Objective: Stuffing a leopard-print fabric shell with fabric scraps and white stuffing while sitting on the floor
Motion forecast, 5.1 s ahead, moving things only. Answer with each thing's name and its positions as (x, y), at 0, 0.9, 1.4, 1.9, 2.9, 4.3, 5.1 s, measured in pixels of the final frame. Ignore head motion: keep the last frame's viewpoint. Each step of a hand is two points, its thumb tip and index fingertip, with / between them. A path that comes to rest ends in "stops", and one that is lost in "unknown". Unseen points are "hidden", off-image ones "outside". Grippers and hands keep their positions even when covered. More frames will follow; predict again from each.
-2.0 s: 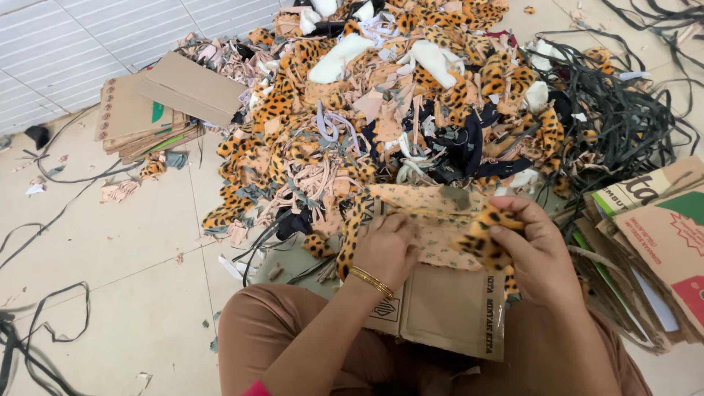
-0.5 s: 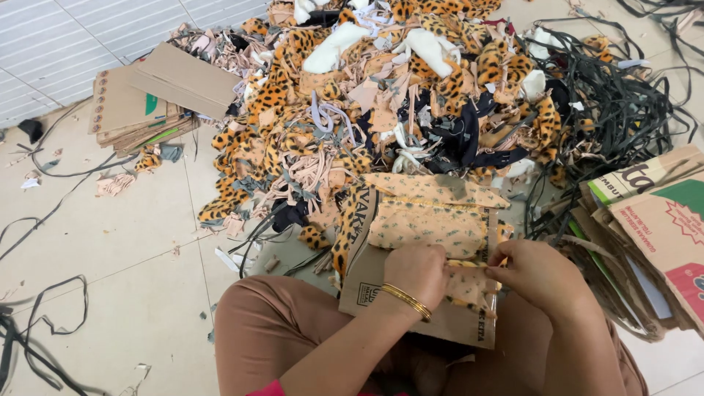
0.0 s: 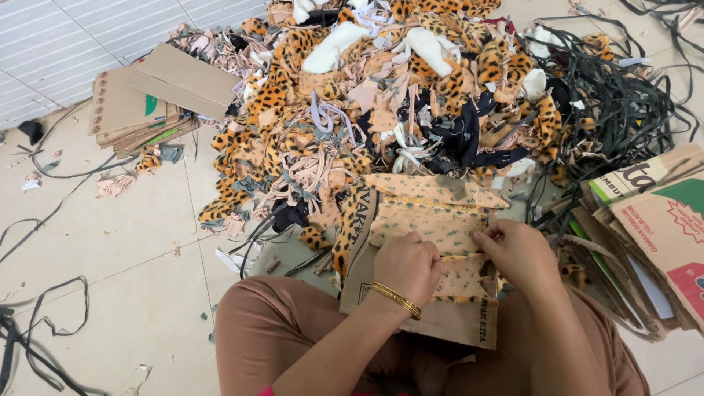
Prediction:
ragged leopard-print fabric scrap: (462, 279) (464, 282) (479, 296) (478, 294) (479, 295) (479, 310) (479, 310)
wide notched leopard-print fabric scrap: hidden hidden hidden hidden hidden (381, 99) (413, 286)
left hand: (438, 264)/(433, 267) (447, 256)/(442, 260) (468, 295)/(460, 289) (473, 314)/(463, 305) (452, 296)/(464, 292) (389, 112)/(389, 98) (372, 268)/(374, 251)
right hand: (478, 237)/(483, 244) (475, 272)/(479, 273) (483, 283)/(505, 297) (487, 276)/(514, 289) (490, 275)/(523, 280) (463, 224)/(462, 227) (437, 262)/(438, 238)

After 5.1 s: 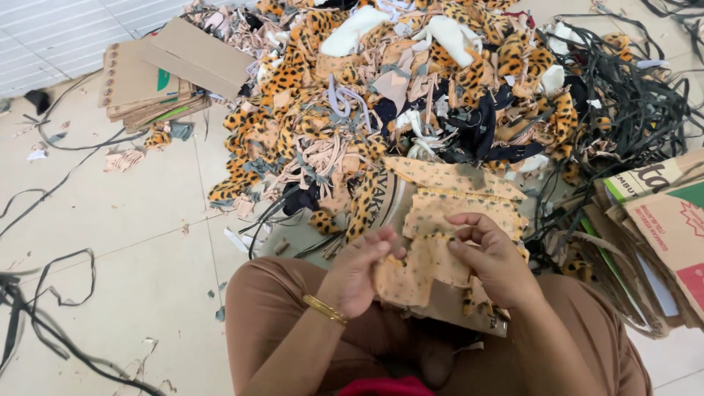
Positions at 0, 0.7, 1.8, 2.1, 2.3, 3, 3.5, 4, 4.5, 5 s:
brown printed cardboard sheet: (440, 262) (440, 262) (440, 262) (432, 248) (428, 244) (419, 225) (422, 222) (421, 225) (425, 230) (422, 240)
long pointed leopard-print fabric strip: hidden hidden hidden hidden hidden hidden hidden (397, 82) (390, 52) (397, 153)
left hand: (389, 247)/(391, 231) (389, 258)/(374, 219) (402, 238)/(394, 227) (393, 190)/(387, 174) (394, 170)/(381, 147) (380, 160)/(380, 145) stops
right hand: (453, 245)/(455, 222) (467, 271)/(468, 252) (435, 263)/(433, 244) (422, 238)/(433, 193) (407, 243)/(415, 198) (398, 152)/(407, 146) (397, 119)/(401, 112) (397, 97)/(394, 96) (397, 44)/(398, 24) (411, 141)/(401, 127)

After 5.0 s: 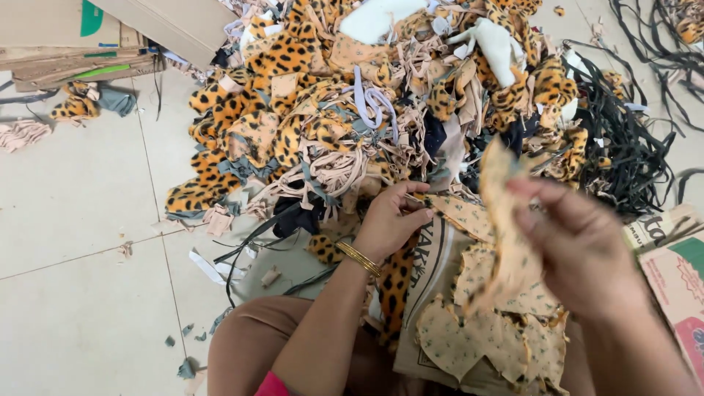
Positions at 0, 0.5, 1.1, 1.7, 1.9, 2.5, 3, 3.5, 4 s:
brown printed cardboard sheet: (468, 303) (472, 300) (476, 299) (476, 301) (477, 301) (480, 306) (482, 307) stops
long pointed leopard-print fabric strip: (504, 231) (442, 278) (432, 301) (431, 300) (431, 296) (432, 273) stops
triangular leopard-print fabric scrap: (361, 54) (361, 54) (361, 54) (361, 54) (361, 54) (361, 54) (361, 54) (359, 62) (475, 157)
left hand: (434, 211)/(432, 190) (432, 199)/(430, 190) (446, 221)/(432, 189) (445, 221)/(432, 190) (445, 222)/(432, 192) (440, 202)/(423, 180) (354, 154)/(337, 140) (358, 159)/(347, 144) (429, 189)/(435, 177)
right hand: (524, 217)/(511, 195) (448, 284)/(447, 244) (438, 329)/(441, 288) (424, 354)/(419, 332) (415, 355)/(414, 328) (416, 159)/(409, 147) (382, 128)/(358, 123) (379, 87)/(368, 82) (497, 167)/(481, 147)

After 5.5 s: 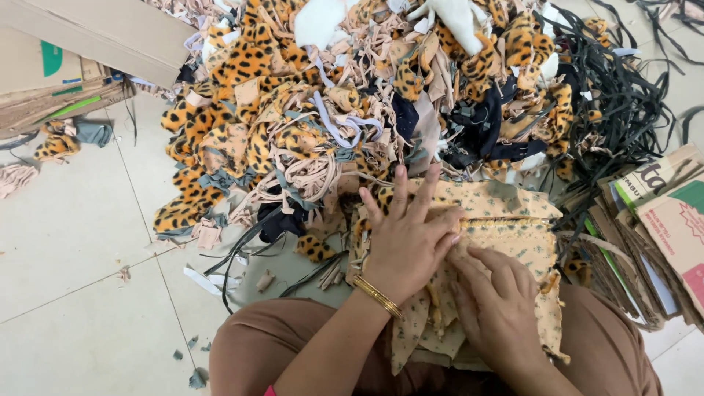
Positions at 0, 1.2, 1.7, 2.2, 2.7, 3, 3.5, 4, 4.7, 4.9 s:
long pointed leopard-print fabric strip: (411, 308) (412, 285) stops
triangular leopard-print fabric scrap: (442, 275) (439, 256) stops
oblong leopard-print fabric strip: hidden hidden (366, 94) (494, 259) (502, 367) (519, 375) (540, 379) (527, 376) (506, 358) (504, 356)
small leopard-print fabric scrap: hidden hidden (328, 134) (399, 221) (389, 333) (469, 392) (498, 377) (546, 332) (553, 305) (544, 304)
left hand: (457, 233)/(462, 219) (318, 170)/(298, 137) (326, 147)/(315, 141) (389, 214)/(384, 185) (381, 328)/(374, 303) (470, 386)/(463, 354) outside/(497, 368) (508, 390)/(501, 374) (465, 374)/(471, 365) (464, 369)/(467, 360)
right hand: (454, 284)/(456, 256) (365, 129)/(351, 109) (387, 76)/(386, 78) (533, 257)/(525, 242) (546, 349)/(538, 334) (546, 361)/(543, 332) outside/(534, 354) (577, 346)/(580, 322) (575, 312)/(575, 301) (547, 319)/(553, 305)

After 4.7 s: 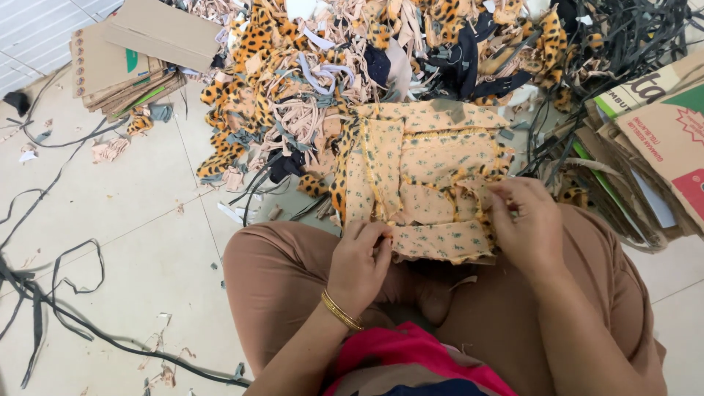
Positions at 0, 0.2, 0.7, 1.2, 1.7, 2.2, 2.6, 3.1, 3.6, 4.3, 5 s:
oblong leopard-print fabric strip: (438, 241) (437, 240) (437, 240) (435, 242) (440, 242) (438, 233) (430, 232) (416, 238) stops
small leopard-print fabric scrap: (479, 192) (467, 190) (455, 186) (449, 182) (452, 188) (452, 188) (452, 188) (452, 188) (452, 188) (452, 188) hidden
left hand: (388, 242)/(390, 233) (388, 239)/(387, 229) (387, 239)/(386, 232) (388, 236)/(391, 235) (339, 203)/(337, 190) (334, 188)/(331, 193) (384, 243)/(379, 234) (360, 226)/(362, 226) (362, 228)/(361, 223) (370, 231)/(369, 229) (407, 176)/(396, 136)
right hand: (493, 193)/(491, 183) (465, 200)/(468, 185) (465, 198)/(459, 190) (461, 202)/(443, 184) (512, 185)/(513, 172) (402, 239)/(400, 227) (404, 237)/(401, 227) (402, 235)/(399, 227) (480, 231)/(483, 225) (475, 231)/(488, 240) (417, 185)/(425, 152)

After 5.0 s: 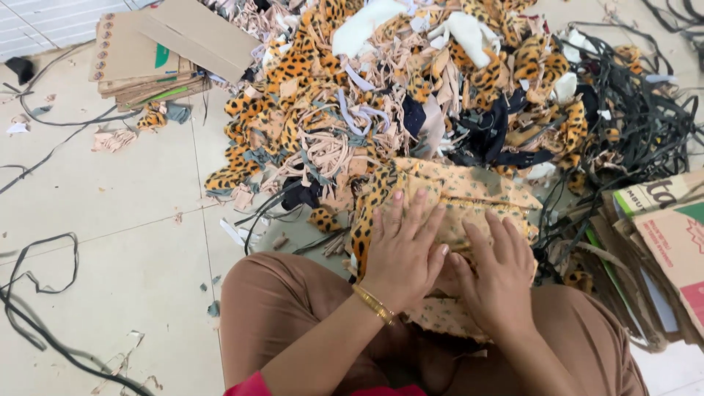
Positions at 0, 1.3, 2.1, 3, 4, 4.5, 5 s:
bunch of beige fabric strips: (327, 152) (327, 152) (327, 152) (338, 131) (357, 73) (415, 125) (495, 195)
left hand: (447, 247)/(442, 205) (440, 305)/(435, 220) (432, 222)/(432, 178) (335, 136)/(330, 125) (323, 133)/(328, 129) (369, 156)/(355, 105) (423, 229)/(447, 199)
right hand: (455, 257)/(467, 226) (437, 316)/(454, 220) (436, 259)/(437, 208) (366, 122)/(366, 113) (374, 36)/(362, 16) unknown

